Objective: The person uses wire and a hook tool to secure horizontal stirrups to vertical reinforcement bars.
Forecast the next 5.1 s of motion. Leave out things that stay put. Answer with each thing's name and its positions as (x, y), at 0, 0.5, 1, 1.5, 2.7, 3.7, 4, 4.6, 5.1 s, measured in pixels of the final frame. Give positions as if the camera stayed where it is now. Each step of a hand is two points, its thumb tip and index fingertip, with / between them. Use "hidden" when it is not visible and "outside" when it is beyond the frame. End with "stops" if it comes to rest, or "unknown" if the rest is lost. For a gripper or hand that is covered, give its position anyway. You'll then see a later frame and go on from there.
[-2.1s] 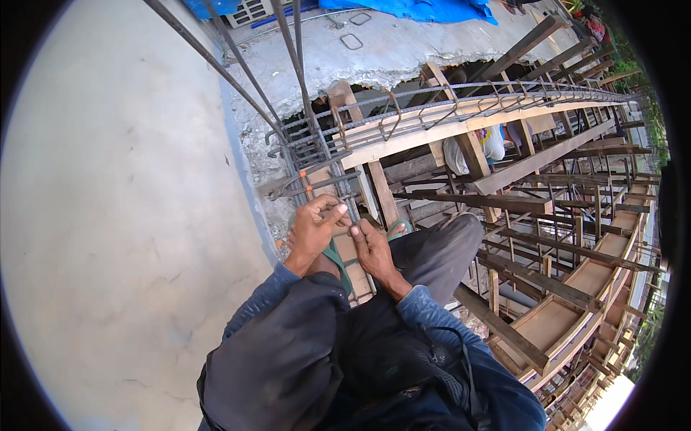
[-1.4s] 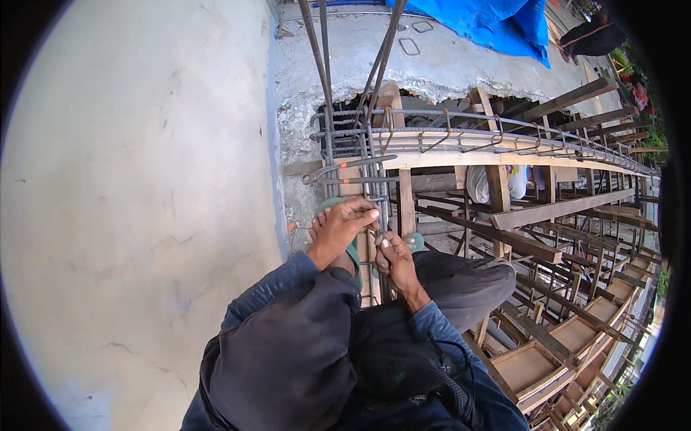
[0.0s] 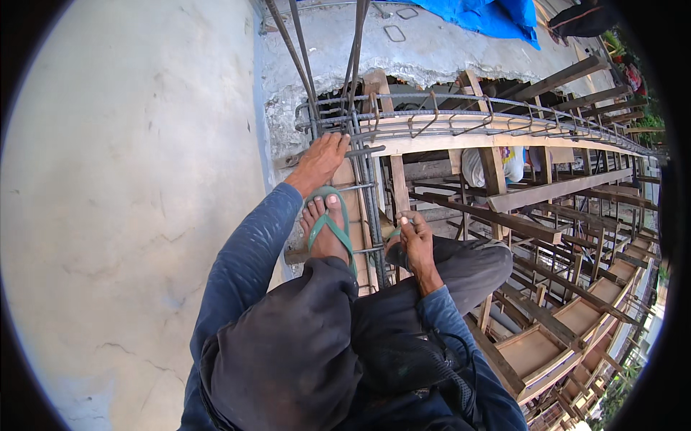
steel pincers with orange bands: (343, 149) (327, 129) stops
thin tie wire: (403, 219) (404, 204) (399, 198) (413, 184) (385, 162) (376, 159) stops
left hand: (336, 154)/(346, 134) (334, 151)/(344, 131) (369, 168)/(369, 166) (358, 170)/(362, 164) (343, 164)/(346, 159) (349, 158)/(347, 157) (383, 155)/(378, 153) (398, 159)/(402, 152) (344, 172)/(341, 165)
right hand: (403, 219)/(398, 217) (410, 205)/(404, 203) (407, 200)/(400, 197) (417, 186)/(412, 180) (387, 161)/(393, 164) (380, 159)/(378, 163) (379, 162)/(377, 164) (379, 164)/(383, 166) (377, 153)/(378, 168)

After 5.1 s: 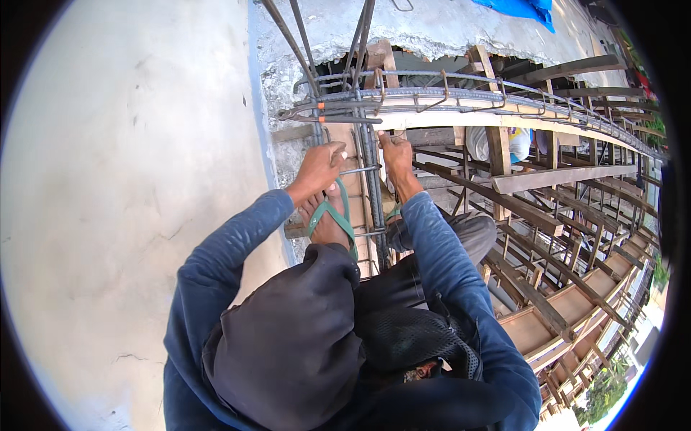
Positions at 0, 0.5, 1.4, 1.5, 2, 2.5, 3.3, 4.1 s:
left hand: (346, 155)/(343, 145) (376, 144)/(365, 151) (375, 141)/(367, 134) (374, 145)/(373, 137) (361, 149)/(363, 140) (353, 151)/(354, 142) (356, 158)/(357, 148) (361, 139)/(364, 140)
right hand: (380, 132)/(381, 147) (380, 134)/(389, 148) (385, 138)/(385, 143) (385, 139)/(387, 145) (375, 139)/(374, 149) (370, 143)/(366, 142) (380, 139)/(382, 140) (374, 157)/(372, 147)

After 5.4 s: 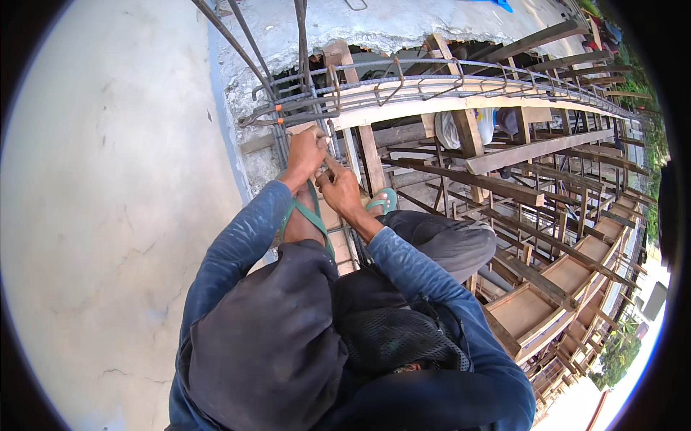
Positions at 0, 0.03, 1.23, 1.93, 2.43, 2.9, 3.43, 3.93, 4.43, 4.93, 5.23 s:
thin tie wire: (325, 150) (325, 150) (333, 138) (338, 151) (347, 155) (331, 152) (321, 135) (319, 135) (317, 137) (308, 141) (311, 140)
left hand: (326, 141)/(323, 136) (325, 141)/(324, 137) (326, 140)/(323, 133) (330, 139)/(331, 138) (331, 135)/(328, 129) (319, 137)/(301, 138) (318, 140)/(321, 145) (307, 138)/(305, 147) (305, 134)/(298, 138) stops
right hand: (319, 174)/(326, 152) (319, 175)/(326, 153) (338, 144)/(343, 146) (340, 178)/(337, 158) (363, 172)/(362, 161) (342, 158)/(344, 151) (322, 132)/(330, 138) (326, 130)/(326, 142) (328, 137)/(330, 144) (319, 143)/(324, 141) (322, 150)/(323, 141)

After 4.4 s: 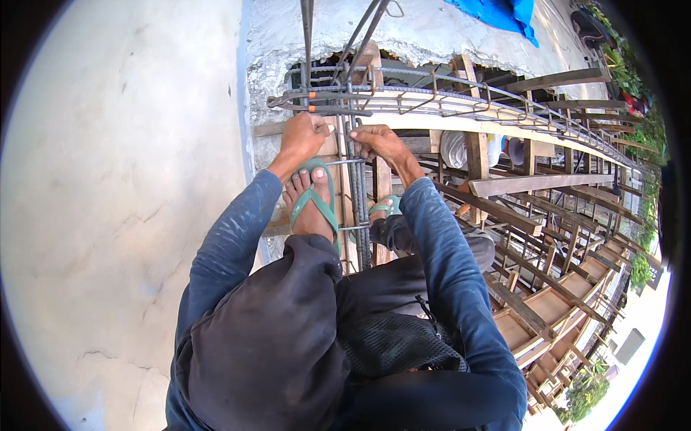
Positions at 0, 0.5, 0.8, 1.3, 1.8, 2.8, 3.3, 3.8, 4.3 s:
steel pincers with orange bands: (316, 102) (316, 102) (316, 102) (316, 102) (316, 102) (316, 102) (316, 102) (325, 101) (400, 124)
thin tie wire: (342, 131) (333, 133) (336, 133) (332, 132) (331, 134) (349, 145) hidden hidden hidden
left hand: (333, 126)/(323, 128) (327, 130)/(319, 132) (329, 129)/(320, 131) (331, 132)/(323, 133) (332, 135)/(325, 134) (332, 148)/(330, 143) (329, 155)/(328, 150) (322, 151)/(322, 144) (325, 149)/(332, 133)
right hand: (353, 133)/(353, 140) (343, 137)/(347, 136) (346, 145)/(347, 136) (349, 144)/(351, 137) (339, 142)/(347, 135) (373, 116)/(385, 106) (333, 109)/(330, 103) (332, 124)/(345, 115) (423, 148)/(426, 142)

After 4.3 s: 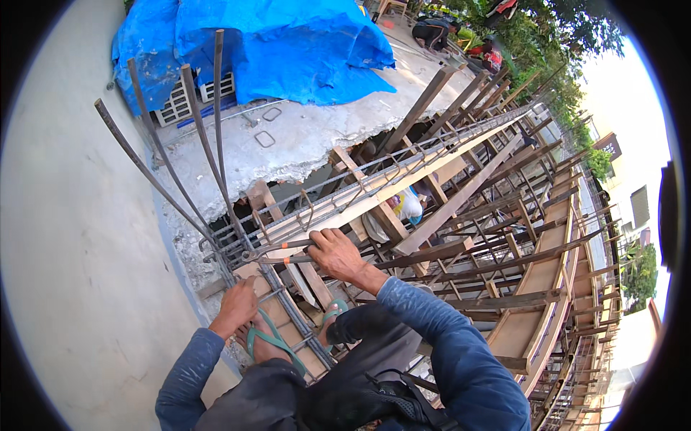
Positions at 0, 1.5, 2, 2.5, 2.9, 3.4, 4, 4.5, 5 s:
steel pincers with orange bands: (287, 252) (259, 258) (268, 270) (283, 290) (299, 305) (303, 300) (263, 272) (269, 281) (297, 316)
left hand: (252, 292)/(252, 278) (257, 274)/(264, 275) (256, 269)/(253, 250) (286, 300)/(297, 274) (298, 309)/(306, 292) (303, 304)/(305, 284) (276, 288)/(278, 257) (274, 285)/(276, 269) (296, 307)/(291, 298)
right hand: (318, 258)/(319, 253) (294, 244)/(277, 230) (287, 255)/(289, 247) (309, 305)/(302, 285) (313, 317)/(309, 306) (302, 311)/(308, 295) (256, 301)/(247, 287) (254, 292)/(258, 284) (282, 329)/(292, 321)

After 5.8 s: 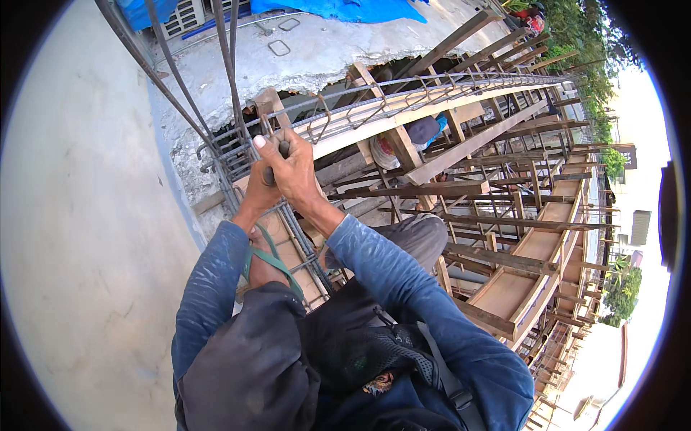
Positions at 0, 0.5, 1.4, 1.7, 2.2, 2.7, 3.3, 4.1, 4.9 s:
steel pincers with orange bands: (273, 167) (276, 172) (276, 158) (284, 198) (290, 203) (275, 166) (268, 142) (283, 168) (264, 161)
left hand: (297, 178)/(291, 164) (300, 180)/(296, 167) (240, 166)/(250, 153) (246, 183)/(257, 158) (302, 222)/(305, 189) (239, 201)/(252, 171) (292, 168)/(278, 149) (304, 180)/(299, 171) (294, 161)/(271, 137)
right hand: (262, 139)/(277, 152) (262, 164)/(272, 179) (283, 116)/(280, 139) (312, 213)/(312, 224) (305, 214)/(307, 228) (295, 119)/(294, 145) (249, 125)/(258, 146) (273, 159)/(267, 178) (246, 137)/(245, 153)

